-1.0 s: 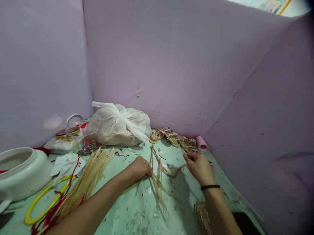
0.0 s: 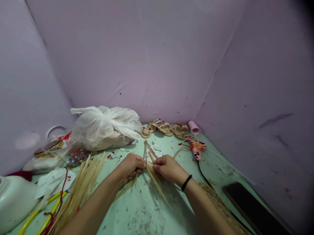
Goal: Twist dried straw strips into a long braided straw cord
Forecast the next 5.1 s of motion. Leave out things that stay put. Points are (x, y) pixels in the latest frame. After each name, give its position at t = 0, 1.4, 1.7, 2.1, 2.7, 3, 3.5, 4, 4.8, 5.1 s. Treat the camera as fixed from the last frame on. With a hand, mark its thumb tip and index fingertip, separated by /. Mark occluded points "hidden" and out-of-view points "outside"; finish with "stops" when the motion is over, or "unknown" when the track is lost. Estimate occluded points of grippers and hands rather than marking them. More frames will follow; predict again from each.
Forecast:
long dried straw strip: (158, 163) (159, 170) (158, 173) (158, 192) (139, 189) (136, 195) (131, 198) (142, 198) (159, 197) (128, 200)
left hand: (147, 165)/(146, 167) (149, 166)/(147, 169) (148, 166)/(146, 169) (146, 169)/(144, 171) (149, 167)/(146, 170) (146, 170)/(145, 171) (145, 171)/(145, 171) (149, 180)/(150, 177) (146, 173)/(145, 176) (145, 172)/(144, 176)
right hand: (153, 168)/(156, 174) (153, 165)/(151, 168) (152, 168)/(153, 172) (150, 169)/(151, 174) (145, 168)/(149, 170) (147, 170)/(152, 168) (146, 168)/(151, 170) (150, 172)/(152, 170) (151, 172)/(150, 174) (147, 176)/(146, 178)

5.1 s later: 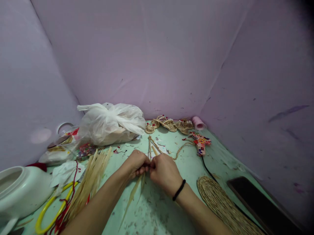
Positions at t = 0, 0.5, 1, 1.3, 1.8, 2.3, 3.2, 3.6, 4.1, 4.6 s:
braided straw cord: (150, 150) (150, 150) (149, 151) (149, 152) (150, 152) (150, 153) (148, 154) (151, 157) (149, 152) (150, 152)
long dried straw strip: (134, 191) (133, 188) (147, 188) (156, 194) (166, 188) (160, 189) (148, 192) (148, 185) (147, 188) (150, 193)
short straw piece: hidden hidden hidden hidden hidden hidden (153, 153) (156, 155) (116, 132) (139, 180)
left hand: (149, 165)/(149, 168) (149, 164)/(149, 166) (148, 173)/(147, 178) (150, 169)/(148, 174) (150, 169)/(150, 171) (149, 167)/(148, 170) (145, 173)/(145, 176) (154, 148)/(152, 146) (122, 117)/(121, 123) (145, 171)/(143, 174)
right hand: (151, 169)/(151, 171) (151, 165)/(151, 165) (154, 167)/(153, 168) (154, 167)/(154, 168) (155, 169)/(153, 168) (153, 172)/(152, 176) (150, 168)/(152, 171) (151, 168)/(151, 172) (152, 167)/(149, 169) (150, 166)/(152, 168)

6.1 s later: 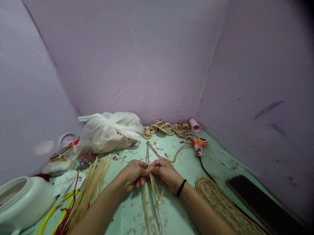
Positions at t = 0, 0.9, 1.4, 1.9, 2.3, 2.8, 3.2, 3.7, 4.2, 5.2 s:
left hand: (156, 170)/(149, 174) (147, 174)/(145, 174) (145, 172)/(144, 174) (146, 174)/(145, 176) (142, 180)/(141, 185) (144, 171)/(143, 179) (145, 177)/(145, 179) (145, 173)/(144, 174) (146, 174)/(145, 176) (145, 176)/(141, 177)
right hand: (149, 171)/(150, 170) (154, 175)/(154, 179) (147, 180)/(147, 185) (147, 172)/(148, 177) (148, 175)/(148, 179) (148, 174)/(148, 176) (148, 174)/(149, 176) (159, 166)/(157, 172) (168, 193)/(176, 196) (152, 174)/(156, 180)

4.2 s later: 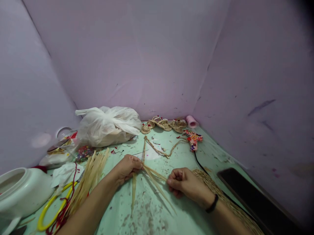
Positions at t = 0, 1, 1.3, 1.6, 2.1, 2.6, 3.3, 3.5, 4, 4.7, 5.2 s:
left hand: (144, 166)/(143, 168) (143, 168)/(138, 169) (141, 168)/(140, 170) (142, 167)/(141, 169) (140, 171)/(138, 173) unknown
right hand: (165, 183)/(171, 186) (149, 167)/(153, 172) (144, 176)/(141, 179) (147, 159)/(146, 163) (143, 168)/(147, 172) (145, 169)/(145, 169) (147, 170)/(147, 173) (148, 171)/(148, 175) (146, 175)/(147, 182) (141, 172)/(143, 173) (144, 171)/(145, 173)

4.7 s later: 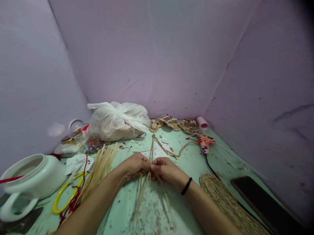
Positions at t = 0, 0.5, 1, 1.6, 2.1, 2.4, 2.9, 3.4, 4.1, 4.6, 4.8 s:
long dried straw strip: hidden hidden hidden hidden hidden hidden hidden (98, 171) (109, 175) (124, 192) (124, 195)
left hand: (151, 168)/(149, 170) (149, 169)/(148, 172) (164, 188)/(164, 187) (152, 171)/(151, 174) (152, 171)/(151, 174) (153, 170)/(151, 171) (148, 175)/(149, 178) (108, 143)/(108, 146) (128, 156)/(130, 157) (146, 172)/(140, 175) (149, 174)/(143, 176)
right hand: (150, 170)/(152, 171) (153, 169)/(154, 171) (154, 169)/(154, 169) (155, 171)/(155, 171) (157, 177)/(153, 180) (157, 162)/(156, 166) (153, 172)/(156, 175) (150, 171)/(154, 176) (150, 170)/(154, 175) stops

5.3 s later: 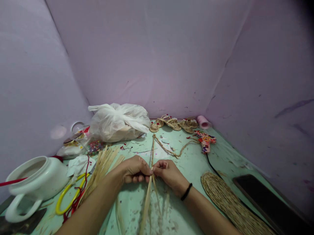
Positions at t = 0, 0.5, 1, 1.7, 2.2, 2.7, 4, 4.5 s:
long dried straw strip: (146, 204) (153, 203) (177, 196) (179, 198) (167, 206) hidden (169, 208) (193, 175)
left hand: (153, 173)/(149, 177) (159, 172)/(154, 171) (157, 172)/(153, 174) (153, 171)/(155, 176) (151, 173)/(151, 175) (151, 173)/(150, 176) (146, 166)/(140, 168) (145, 166)/(142, 167)
right hand: (152, 171)/(154, 172) (152, 170)/(155, 171) (154, 170)/(157, 173) (155, 172)/(156, 175) (156, 172)/(156, 176) (154, 183)/(149, 182) (171, 186)/(158, 163) unknown

